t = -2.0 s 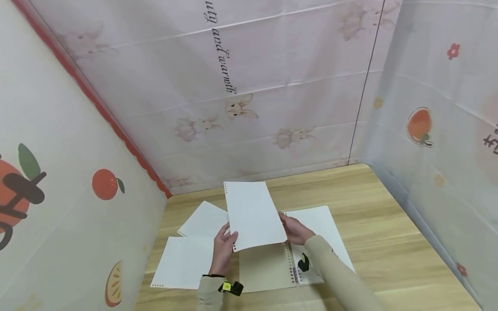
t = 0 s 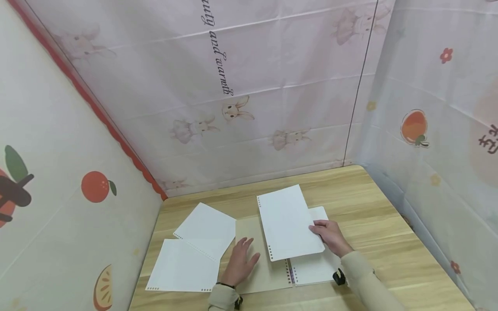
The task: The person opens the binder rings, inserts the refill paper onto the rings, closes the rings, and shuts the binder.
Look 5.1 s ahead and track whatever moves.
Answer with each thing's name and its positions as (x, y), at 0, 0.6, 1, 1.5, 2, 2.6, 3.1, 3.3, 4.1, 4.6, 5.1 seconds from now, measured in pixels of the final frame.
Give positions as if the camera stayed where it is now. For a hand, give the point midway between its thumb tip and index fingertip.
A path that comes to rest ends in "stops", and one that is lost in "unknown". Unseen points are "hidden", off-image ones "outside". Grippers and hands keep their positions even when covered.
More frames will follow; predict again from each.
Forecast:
white punched refill paper: (289, 222) (302, 231) (309, 235) (313, 240) (313, 239) (313, 241) (313, 240) (313, 240) (313, 241) stops
left hand: (252, 245) (256, 260) (256, 260) (256, 259) (255, 259) (256, 259) (255, 258) (255, 258) (255, 259) (254, 258) (217, 245)
right hand: (306, 225) (320, 234) (327, 240) (331, 243) (331, 242) (332, 242) (334, 243) (334, 243) (336, 242) (332, 238) (288, 223)

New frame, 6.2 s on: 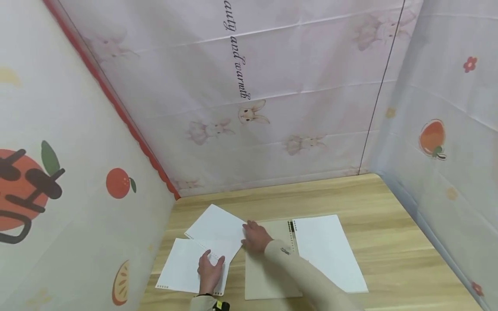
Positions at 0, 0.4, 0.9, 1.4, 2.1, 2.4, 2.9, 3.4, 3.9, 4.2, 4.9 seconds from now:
white punched refill paper: (217, 231) (212, 235) (211, 237) (212, 232) (210, 226) (205, 221) (224, 219) (257, 226) (268, 227) (278, 221) (298, 217)
left hand: (212, 253) (211, 252) (202, 248) (203, 245) (198, 239) (192, 235) (204, 233) (234, 238) (245, 239) (253, 241) (262, 263)
right hand: (240, 233) (233, 244) (231, 247) (229, 249) (229, 247) (237, 235) (255, 232) (276, 224) (286, 228) (296, 225) (316, 225)

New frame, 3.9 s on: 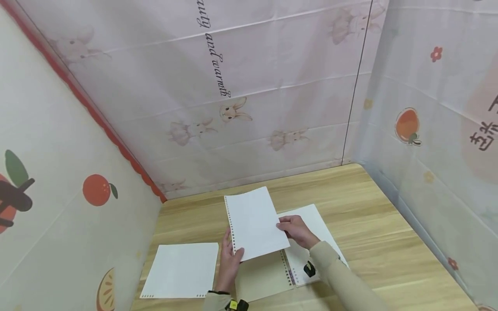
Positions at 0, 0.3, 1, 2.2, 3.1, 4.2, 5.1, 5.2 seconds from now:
white punched refill paper: (254, 223) (264, 217) (284, 211) (298, 230) (301, 232) stops
beige ring binder: (283, 251) (283, 251) (280, 248) (275, 243) stops
left hand: (232, 237) (241, 238) (252, 259) (248, 255) stops
right hand: (273, 223) (283, 219) (302, 217) (315, 232) (318, 233) (318, 232) (297, 238) (286, 248)

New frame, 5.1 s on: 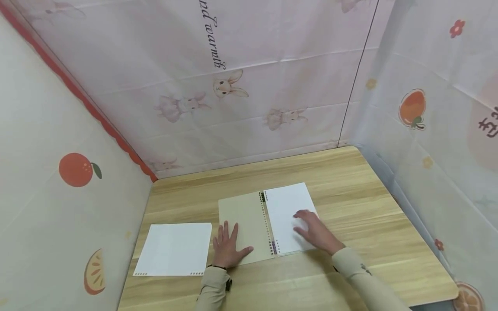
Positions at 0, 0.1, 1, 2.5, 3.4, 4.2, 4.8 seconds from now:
left hand: (241, 235) (241, 236) (241, 236) (150, 252) (145, 261) (144, 257) (164, 249)
right hand: (291, 222) (280, 231) (278, 243) (222, 232) (195, 241) (206, 229) (206, 235)

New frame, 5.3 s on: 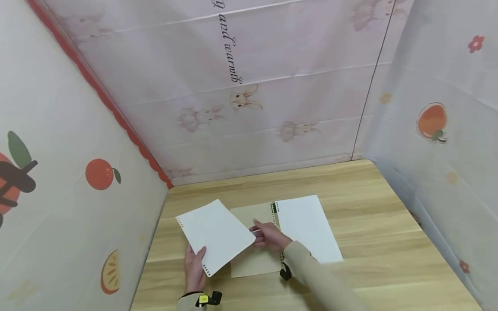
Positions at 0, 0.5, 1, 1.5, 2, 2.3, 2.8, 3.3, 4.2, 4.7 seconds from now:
white punched refill paper: (215, 236) (256, 230) (274, 226) (292, 221) (303, 225) (304, 228) (308, 229) stops
left hand: (196, 239) (234, 230) (247, 229) (248, 242) (254, 251) stops
right hand: (247, 226) (274, 222) (293, 226) (311, 223) (320, 227) (322, 229) (326, 229) stops

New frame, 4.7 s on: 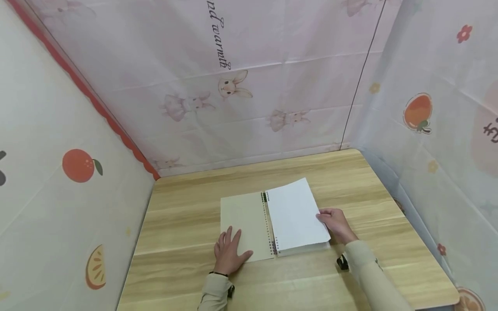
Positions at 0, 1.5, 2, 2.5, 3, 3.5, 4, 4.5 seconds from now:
white punched refill paper: (297, 215) (294, 220) (292, 227) stops
left hand: (242, 241) (250, 231) (246, 239) (248, 209) (251, 203) (253, 203) stops
right hand: (313, 215) (285, 224) (281, 233) (268, 202) (262, 202) stops

